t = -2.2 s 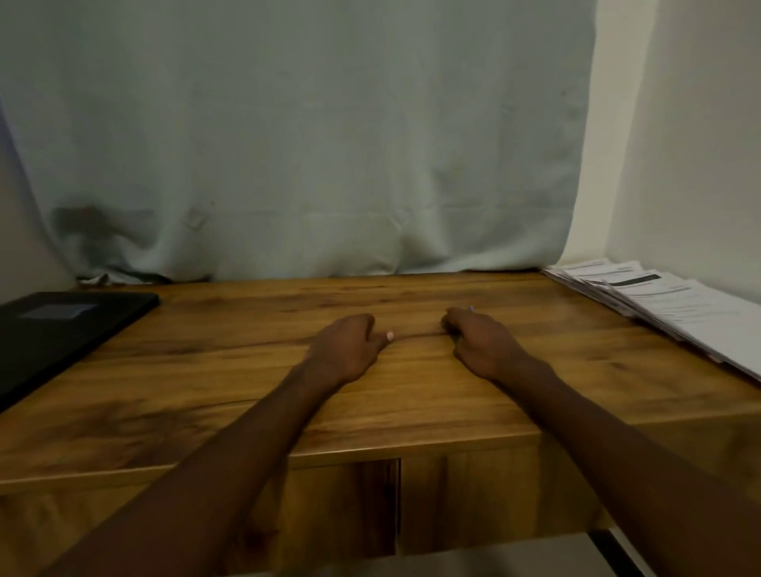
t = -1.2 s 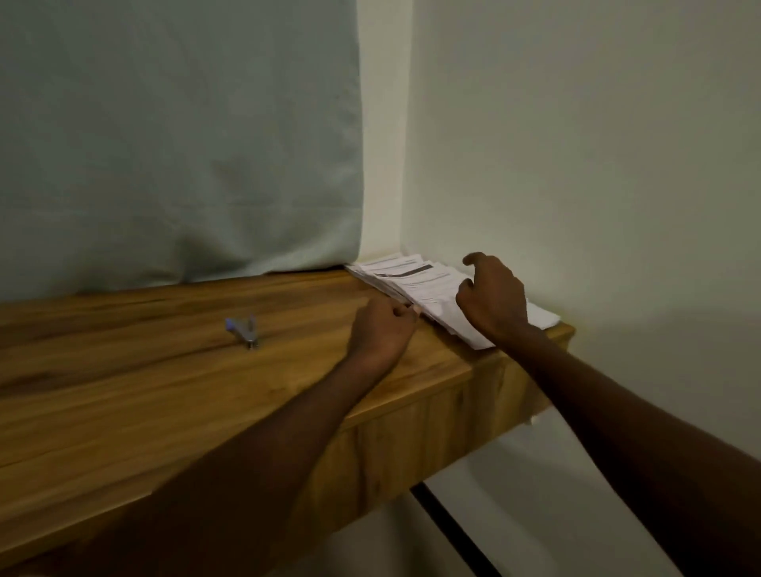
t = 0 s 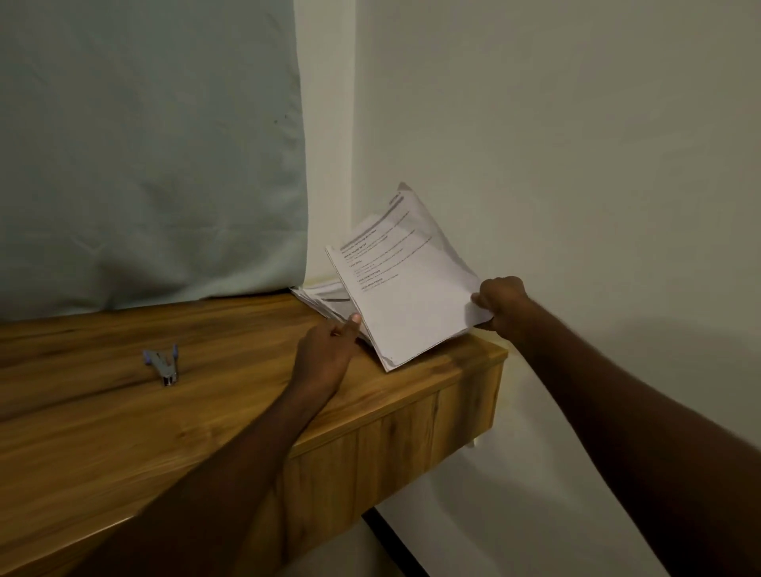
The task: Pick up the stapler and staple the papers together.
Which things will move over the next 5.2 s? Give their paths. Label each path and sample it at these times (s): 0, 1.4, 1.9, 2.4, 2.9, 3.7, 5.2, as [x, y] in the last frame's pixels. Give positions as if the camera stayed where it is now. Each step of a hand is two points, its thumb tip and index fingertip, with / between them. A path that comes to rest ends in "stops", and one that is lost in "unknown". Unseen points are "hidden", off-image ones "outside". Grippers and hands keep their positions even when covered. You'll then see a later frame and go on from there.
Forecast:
white paper stack with light gray header: [407, 280] outside outside outside outside outside outside
left hand: [356, 312]/[353, 343] outside outside outside outside outside outside
right hand: [477, 294]/[480, 286] outside outside outside outside outside outside

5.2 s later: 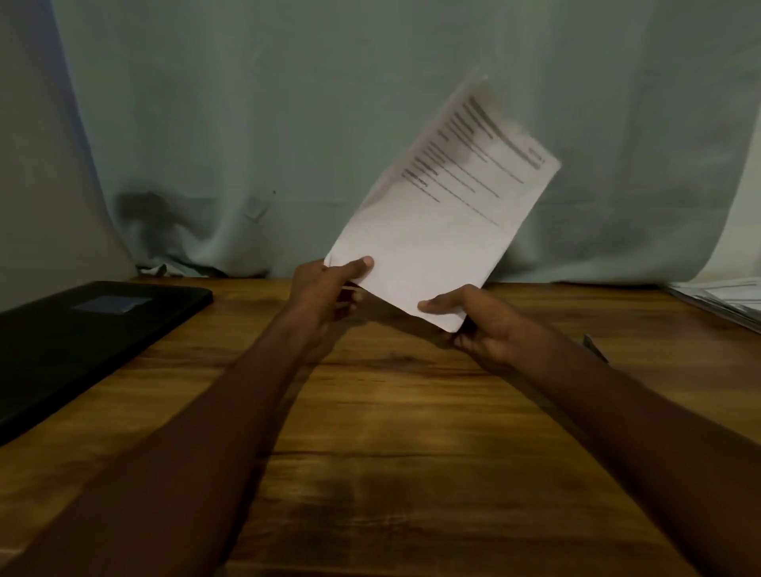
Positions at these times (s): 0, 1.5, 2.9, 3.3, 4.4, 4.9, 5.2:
white paper stack with light gray header: [440, 205] [380, 244] [376, 292] [358, 340] [369, 378] [378, 394] [384, 396]
left hand: [371, 261]/[358, 266] [325, 247]/[307, 231] [317, 300]/[319, 287] [322, 276]/[283, 310] [339, 291]/[343, 297] [356, 297]/[356, 304] [357, 288]/[354, 304]
right hand: [419, 313]/[421, 297] [428, 278]/[437, 251] [453, 302]/[454, 288] [444, 325]/[433, 309] [449, 300]/[439, 302] [426, 308]/[412, 299] [430, 308]/[413, 295]

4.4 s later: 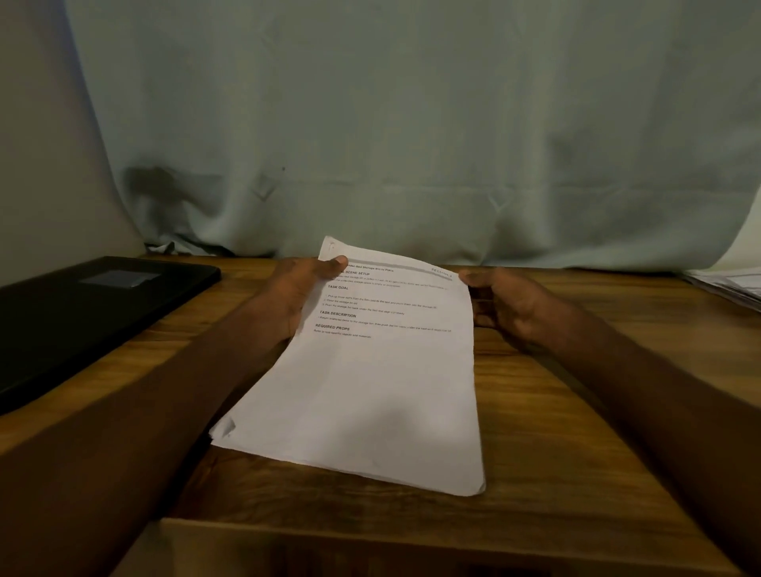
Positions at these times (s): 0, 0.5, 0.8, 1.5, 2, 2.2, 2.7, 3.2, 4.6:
white paper stack with light gray header: [378, 357] [387, 372] [393, 374] [392, 382] [389, 364] [388, 361] [401, 360] [398, 369] [409, 414]
small gray stapler with blue tip: [606, 341] [606, 341] [606, 341] [606, 341] [606, 341] [606, 341] [608, 343] [544, 320] [466, 280]
left hand: [349, 267]/[353, 274] [367, 274]/[367, 282] [368, 264]/[365, 281] [349, 261]/[344, 278] [377, 289]/[380, 291] [382, 293]/[385, 286] [390, 299]/[387, 289] [390, 301]/[389, 293] [408, 289]/[407, 290]
right hand: [461, 280]/[451, 282] [437, 287]/[423, 278] [442, 288]/[424, 274] [433, 289]/[417, 276] [446, 281]/[428, 266] [447, 276]/[429, 263] [547, 338]/[577, 316] [510, 322]/[531, 302] [433, 297]/[438, 283]

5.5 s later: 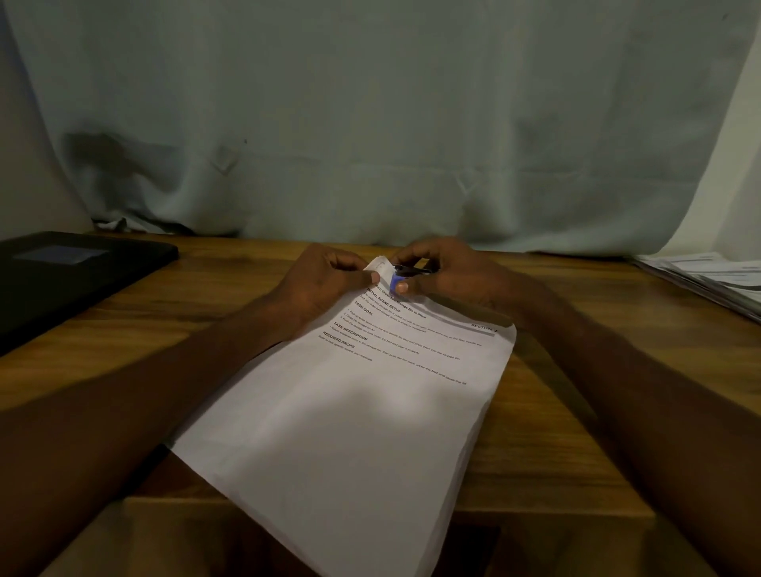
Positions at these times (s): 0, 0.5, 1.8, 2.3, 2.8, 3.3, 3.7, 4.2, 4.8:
white paper stack with light gray header: [371, 395] [370, 398] [366, 393] [366, 392] [354, 393] [359, 369] [362, 303] [392, 183] [368, 156]
small gray stapler with blue tip: [413, 275] [402, 274] [405, 276] [412, 264] [456, 283] hidden hidden hidden hidden
left hand: [377, 277]/[379, 279] [379, 275]/[369, 279] [377, 276]/[373, 283] [370, 273]/[364, 284] [358, 270]/[359, 270] [336, 247]/[334, 258] [289, 214]/[292, 221] [341, 239]/[333, 232] [333, 258]/[314, 232]
right hand: [394, 285]/[389, 264] [385, 280]/[381, 265] [392, 275]/[385, 262] [394, 252]/[392, 252] [443, 290]/[454, 281] [437, 258]/[450, 258] [398, 239]/[403, 248] [411, 223]/[415, 211] [404, 251]/[413, 229]

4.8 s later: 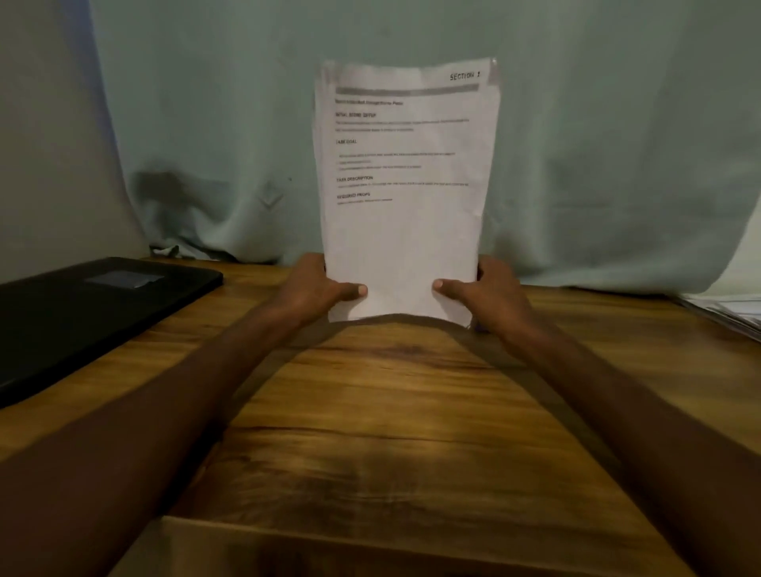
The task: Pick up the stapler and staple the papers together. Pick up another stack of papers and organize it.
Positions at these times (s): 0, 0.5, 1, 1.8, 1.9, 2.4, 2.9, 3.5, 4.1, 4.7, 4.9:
white paper stack with light gray header: [404, 196] [419, 228] [420, 227] [408, 326] [407, 333] [379, 368] [369, 348] [325, 312] [249, 328] [266, 329] [258, 328]
left hand: [368, 291]/[350, 265] [343, 315]/[346, 297] [328, 284]/[336, 270] [370, 318]/[391, 291] [369, 324]/[391, 294] [352, 257]/[350, 264] [328, 258]/[328, 266] [284, 278]/[279, 264] [198, 304]/[205, 293] [242, 331]/[241, 308] [241, 325]/[240, 301]
right hand: [437, 286]/[446, 265] [441, 310]/[450, 296] [440, 311]/[448, 299] [495, 235]/[472, 251] [493, 237]/[471, 250] [450, 254]/[441, 265] [447, 247]/[425, 281] [393, 320]/[396, 266] [308, 315]/[323, 301] [295, 347]/[331, 316] [304, 334]/[334, 319]

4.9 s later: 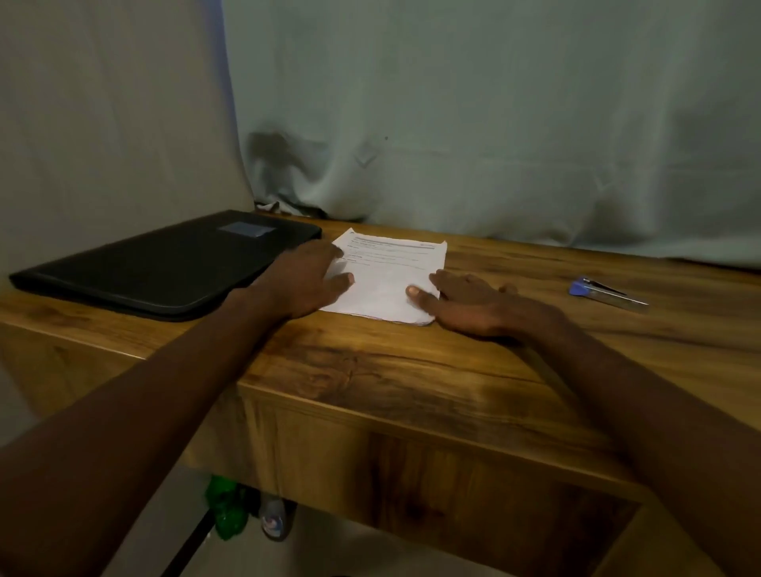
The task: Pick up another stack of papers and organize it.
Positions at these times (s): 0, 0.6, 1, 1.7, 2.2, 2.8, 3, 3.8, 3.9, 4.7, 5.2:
left hand: [352, 272]/[347, 251] [464, 296]/[474, 283] [444, 294]/[443, 254] [525, 290]/[515, 282] [531, 287]/[518, 290] outside outside outside outside outside outside
right hand: [412, 282]/[430, 273] [552, 290]/[551, 288] [549, 292]/[548, 285] [572, 289]/[567, 281] [671, 297]/[665, 270] outside outside outside outside outside outside

